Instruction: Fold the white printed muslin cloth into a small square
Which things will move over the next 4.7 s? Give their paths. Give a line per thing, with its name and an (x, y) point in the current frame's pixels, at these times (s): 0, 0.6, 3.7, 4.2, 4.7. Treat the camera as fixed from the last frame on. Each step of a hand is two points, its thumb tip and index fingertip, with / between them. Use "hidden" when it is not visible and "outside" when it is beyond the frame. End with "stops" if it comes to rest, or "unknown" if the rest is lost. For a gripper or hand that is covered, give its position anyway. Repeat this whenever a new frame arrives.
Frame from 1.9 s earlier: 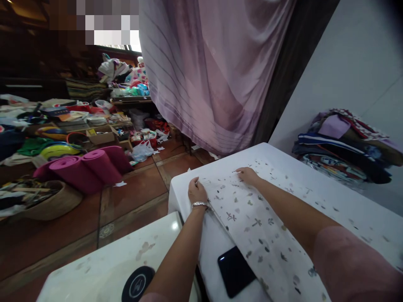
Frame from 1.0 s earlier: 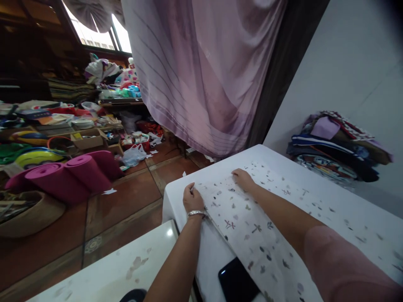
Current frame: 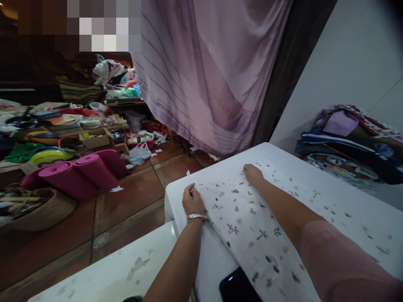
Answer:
white printed muslin cloth: (283, 247) (293, 248) (384, 280) (358, 263) (354, 271)

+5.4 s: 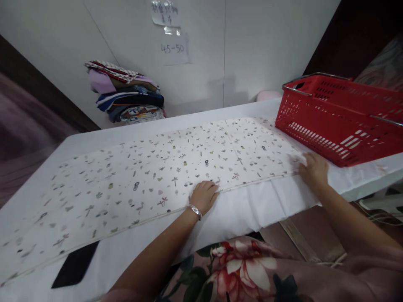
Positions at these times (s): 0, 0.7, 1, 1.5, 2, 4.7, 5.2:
white printed muslin cloth: (165, 169) (168, 172) (170, 169) (169, 169) (169, 170) (187, 165) (183, 164)
left hand: (217, 193)/(219, 189) (228, 189)/(229, 188) (229, 191)/(230, 188) (230, 189)/(230, 189) (230, 188)/(230, 191) (184, 213)/(182, 210) (176, 215)/(175, 215)
right hand: (298, 164)/(300, 156) (261, 177)/(257, 177) (263, 181)/(257, 178) (275, 176)/(268, 174) (282, 176)/(275, 173) (228, 196)/(218, 187) (209, 205)/(207, 200)

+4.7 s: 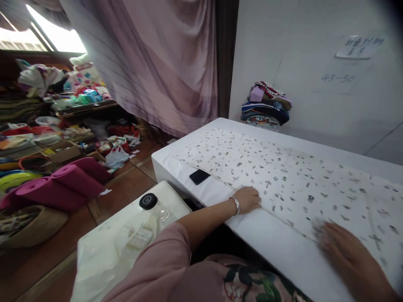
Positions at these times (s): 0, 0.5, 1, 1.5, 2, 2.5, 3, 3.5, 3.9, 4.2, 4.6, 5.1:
white printed muslin cloth: (293, 176) (290, 173) (284, 173) (284, 176) (272, 165) (264, 163) (272, 168) (277, 171) stops
left hand: (262, 207)/(259, 204) (254, 202)/(251, 201) (241, 195)/(240, 192) (240, 191)/(237, 191) (233, 190)/(232, 189) (228, 187)/(227, 185) (226, 184)/(224, 186) (202, 166)/(206, 164) (201, 168)/(204, 169) (201, 167)/(203, 170) (209, 171)/(210, 173) (206, 171)/(209, 174)
right hand: (317, 243)/(312, 223) (290, 226)/(285, 221) (275, 218)/(272, 214) (267, 214)/(265, 211) (262, 211)/(258, 209) (244, 199)/(242, 198) (242, 198)/(241, 198) (242, 199)/(239, 196) (242, 198)/(239, 196) (242, 199)/(240, 196) (232, 191)/(229, 189) (228, 187)/(226, 190)

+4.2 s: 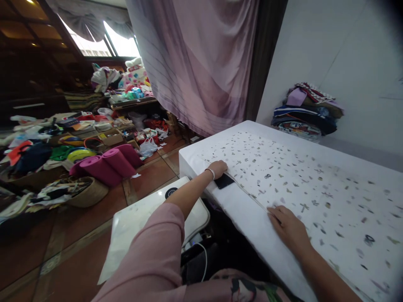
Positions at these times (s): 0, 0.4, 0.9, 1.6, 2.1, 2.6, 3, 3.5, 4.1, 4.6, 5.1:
white printed muslin cloth: (321, 191) (322, 192) (321, 191) (308, 182) (303, 181) (304, 180) (305, 180) (300, 181) (296, 178) (307, 180) (342, 201)
left hand: (225, 170)/(227, 173) (234, 176)/(235, 178) (231, 175)/(233, 178) (239, 181)/(237, 182) (216, 167)/(218, 167) (217, 167)/(219, 169) (213, 169)/(217, 170) (205, 158)/(202, 161) (204, 158)/(201, 159) (204, 154)/(196, 154) unknown
right hand: (271, 215)/(267, 211) (259, 203)/(256, 201) (255, 198)/(251, 200) (252, 199)/(248, 197) stops

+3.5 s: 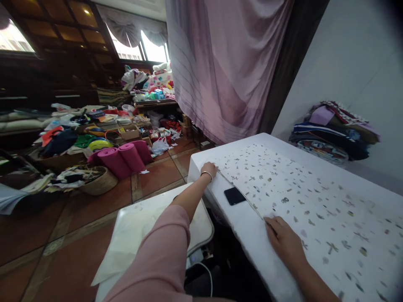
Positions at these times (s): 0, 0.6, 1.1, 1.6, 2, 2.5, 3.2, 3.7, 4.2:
white printed muslin cloth: (331, 214) (325, 209) (340, 214) (390, 252) outside outside outside outside outside
left hand: (218, 167)/(215, 170) (216, 166)/(213, 167) (217, 162)/(209, 162) unknown
right hand: (268, 225)/(264, 219) (268, 226)/(263, 220) (268, 225)/(261, 220) (267, 223)/(262, 223) (304, 216)/(296, 214) outside outside unknown

